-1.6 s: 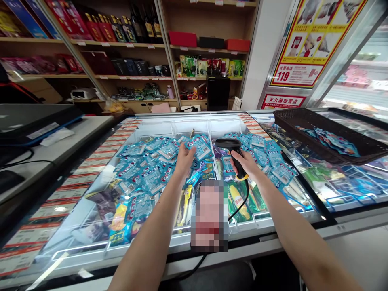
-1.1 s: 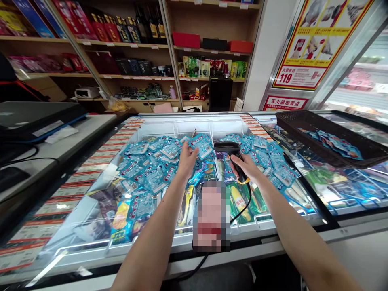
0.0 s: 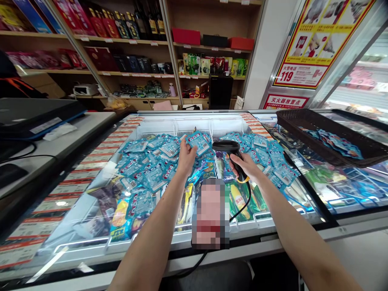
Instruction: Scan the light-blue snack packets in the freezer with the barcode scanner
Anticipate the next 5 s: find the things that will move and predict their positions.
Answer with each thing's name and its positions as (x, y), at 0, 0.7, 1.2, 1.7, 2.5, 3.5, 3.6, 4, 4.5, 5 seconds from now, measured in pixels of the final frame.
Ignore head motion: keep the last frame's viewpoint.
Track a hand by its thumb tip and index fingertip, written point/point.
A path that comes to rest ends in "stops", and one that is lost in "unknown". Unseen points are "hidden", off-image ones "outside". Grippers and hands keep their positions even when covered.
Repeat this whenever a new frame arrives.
black and yellow barcode scanner: (229, 148) (228, 150) (239, 146) (242, 145) (240, 146) (239, 146) (239, 146) (235, 147) (228, 152) (228, 151)
light-blue snack packet: hidden hidden (233, 165) (229, 162) (222, 165) (216, 157) (209, 147) (198, 141) stops
left hand: (198, 146)/(189, 136) (198, 146)/(189, 135) (205, 151)/(204, 141) (226, 166)/(232, 161) (214, 173)/(227, 166) (214, 156)/(214, 152) (210, 150)/(206, 148) (199, 144)/(193, 140) stops
right hand: (231, 156)/(231, 163) (230, 159)/(232, 165) (239, 151)/(239, 156) (240, 149)/(240, 156) (239, 149)/(238, 155) (239, 149)/(238, 155) (238, 149)/(238, 155) (236, 153)/(236, 159) (231, 159)/(230, 164) (231, 159)/(230, 164)

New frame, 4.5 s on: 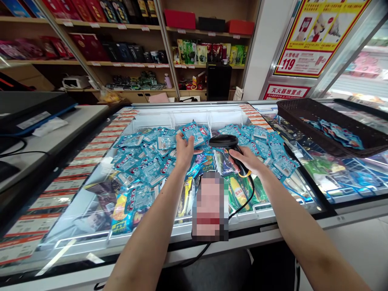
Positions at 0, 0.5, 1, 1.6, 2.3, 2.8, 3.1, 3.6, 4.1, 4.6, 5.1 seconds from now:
black and yellow barcode scanner: (227, 144) (227, 143) (230, 141) (236, 137) (239, 134) (238, 135) (237, 136) (230, 140) (228, 143) stops
light-blue snack packet: hidden hidden hidden (224, 144) (217, 143) (207, 145) (205, 144) (199, 140) (199, 139) stops
left hand: (194, 135)/(187, 133) (195, 135)/(188, 132) (192, 132)/(185, 131) (185, 140)/(183, 127) (220, 157)/(216, 144) (209, 143)/(209, 143) (204, 140)/(200, 135) (197, 137)/(193, 131) (191, 137)/(189, 134) (188, 137)/(190, 131) (188, 139)/(189, 130)
right hand: (229, 151)/(229, 156) (230, 152)/(229, 157) (233, 149)/(230, 153) (238, 142)/(234, 146) (240, 139)/(238, 144) (239, 140)/(237, 145) (238, 141)/(235, 146) (232, 149)/(233, 155) (230, 153)/(229, 156) stops

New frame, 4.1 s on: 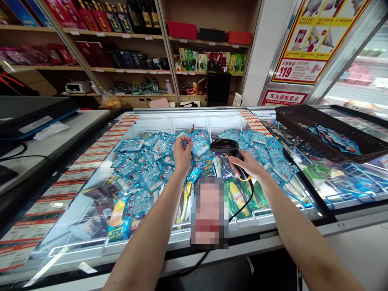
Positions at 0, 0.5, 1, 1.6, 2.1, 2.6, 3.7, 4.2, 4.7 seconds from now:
black and yellow barcode scanner: (228, 148) (227, 148) (227, 149) (244, 139) (252, 134) (254, 132) (232, 145) (225, 149) (228, 147)
light-blue snack packet: (199, 144) (197, 143) (197, 143) (187, 142) hidden hidden hidden hidden hidden
light-blue snack packet: hidden hidden hidden (228, 137) (228, 137) (231, 137) (197, 142) stops
left hand: (192, 142)/(190, 139) (188, 142)/(190, 136) (189, 144)/(190, 135) (186, 145)/(186, 133) (217, 137)/(216, 133) (235, 136)/(229, 129) (196, 143)/(191, 140) (196, 145)/(191, 140) (194, 144)/(189, 135)
right hand: (230, 159)/(229, 161) (229, 159)/(229, 161) (229, 159)/(229, 162) (241, 143)/(241, 148) (249, 137)/(246, 144) (250, 134)/(247, 141) (231, 152)/(233, 158) (226, 159)/(230, 163) (228, 155)/(230, 160)

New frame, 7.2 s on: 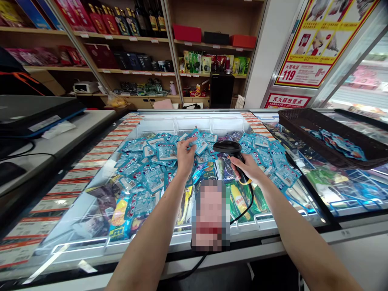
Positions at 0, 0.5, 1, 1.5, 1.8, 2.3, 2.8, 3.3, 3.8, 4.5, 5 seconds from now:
black and yellow barcode scanner: (230, 150) (230, 150) (230, 150) (242, 143) (248, 142) (259, 137) (261, 135) (255, 137) (253, 139) (232, 148) (229, 150)
light-blue snack packet: hidden hidden hidden hidden hidden (246, 145) (236, 145) (224, 146) (222, 148) (203, 143) (203, 144)
left hand: (195, 145)/(196, 138) (194, 146)/(196, 138) (194, 146)/(195, 138) (194, 148)/(194, 138) (203, 147)/(204, 139) (238, 153)/(232, 143) (236, 153)/(228, 137) (222, 153)/(223, 149) (228, 154)/(222, 145) (200, 145)/(190, 141) (200, 146)/(192, 140)
right hand: (231, 158)/(230, 162) (230, 159)/(233, 164) (231, 159)/(232, 163) (240, 148)/(239, 153) (246, 144)/(245, 150) (255, 139)/(252, 146) (257, 138)/(254, 147) (251, 141)/(251, 152) (249, 142)/(248, 153) (232, 157)/(235, 163) (230, 161)/(234, 167)

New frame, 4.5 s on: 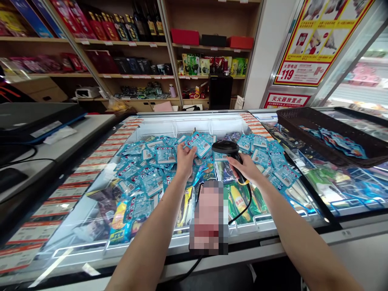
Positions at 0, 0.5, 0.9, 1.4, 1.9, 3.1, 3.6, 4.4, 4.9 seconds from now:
black and yellow barcode scanner: (229, 150) (226, 152) (226, 151) (238, 145) (240, 144) (230, 149) (229, 149) (228, 150) (226, 147)
light-blue snack packet: (200, 145) (200, 146) (199, 146) (190, 145) hidden hidden hidden hidden hidden
light-blue snack packet: hidden hidden hidden (222, 152) (222, 152) (197, 141) stops
left hand: (197, 147)/(188, 144) (198, 148)/(189, 142) (198, 148)/(190, 142) (185, 144)/(179, 133) (211, 150)/(208, 144) (197, 145)/(197, 144) (198, 145)/(197, 146) stops
right hand: (228, 159)/(232, 165) (226, 162)/(231, 168) (227, 161)/(230, 167) (237, 150)/(237, 156) (238, 148)/(237, 154) (230, 156)/(232, 162) (228, 158)/(229, 162) (228, 160)/(229, 163) (227, 153)/(228, 160)

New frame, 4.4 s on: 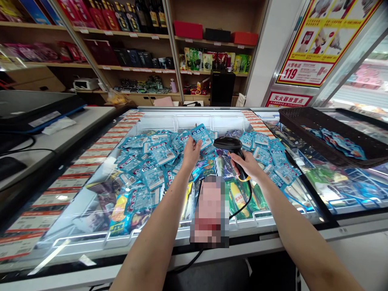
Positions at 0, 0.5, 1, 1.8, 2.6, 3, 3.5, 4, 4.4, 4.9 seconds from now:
black and yellow barcode scanner: (231, 145) (229, 142) (226, 142) (223, 144) (223, 143) (224, 145) (223, 146) (231, 141) (243, 137) (278, 125)
left hand: (201, 140)/(200, 143) (202, 141)/(200, 144) (202, 140)/(195, 145) (203, 140)/(196, 146) (203, 139)/(198, 140) (201, 139)/(195, 137) (202, 139)/(195, 136) (205, 142)/(200, 135) (200, 143)/(199, 133) (244, 148)/(243, 137)
right hand: (230, 155)/(231, 159) (230, 149)/(231, 155) (226, 150)/(227, 154) (223, 151)/(228, 160) (223, 151)/(226, 158) (225, 152)/(225, 157) (225, 153)/(225, 156) (232, 146)/(231, 151) (243, 142)/(239, 146) (282, 130)/(269, 135)

